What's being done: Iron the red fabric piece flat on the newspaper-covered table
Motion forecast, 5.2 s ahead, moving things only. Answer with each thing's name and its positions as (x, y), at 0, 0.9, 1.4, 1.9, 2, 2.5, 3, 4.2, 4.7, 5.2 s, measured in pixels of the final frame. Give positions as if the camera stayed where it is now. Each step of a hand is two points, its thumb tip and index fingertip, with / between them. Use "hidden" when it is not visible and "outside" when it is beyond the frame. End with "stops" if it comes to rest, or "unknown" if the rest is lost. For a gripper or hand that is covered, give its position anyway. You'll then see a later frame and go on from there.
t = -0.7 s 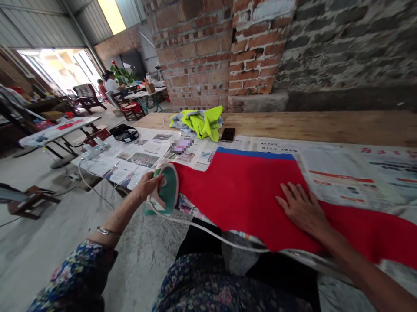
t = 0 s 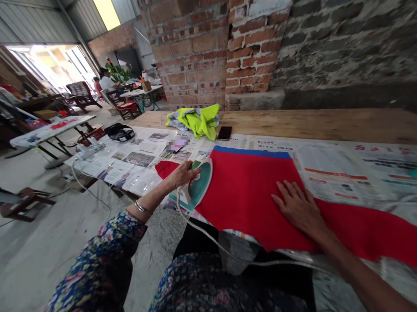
teal and white iron: (195, 182) (207, 180) (202, 193) (207, 180) (208, 178) (207, 186) (213, 164) hidden hidden (263, 184)
left hand: (203, 171)/(195, 173) (215, 168)/(208, 170) (213, 182)/(202, 183) unknown
right hand: (275, 196)/(274, 183) (272, 194)/(273, 182) (272, 194)/(273, 183) (272, 194)/(274, 182) (272, 193)/(273, 182) (273, 192)/(273, 180) (272, 192)/(274, 180) (265, 187)/(270, 176) (278, 184)/(275, 179) (268, 179)/(266, 178)

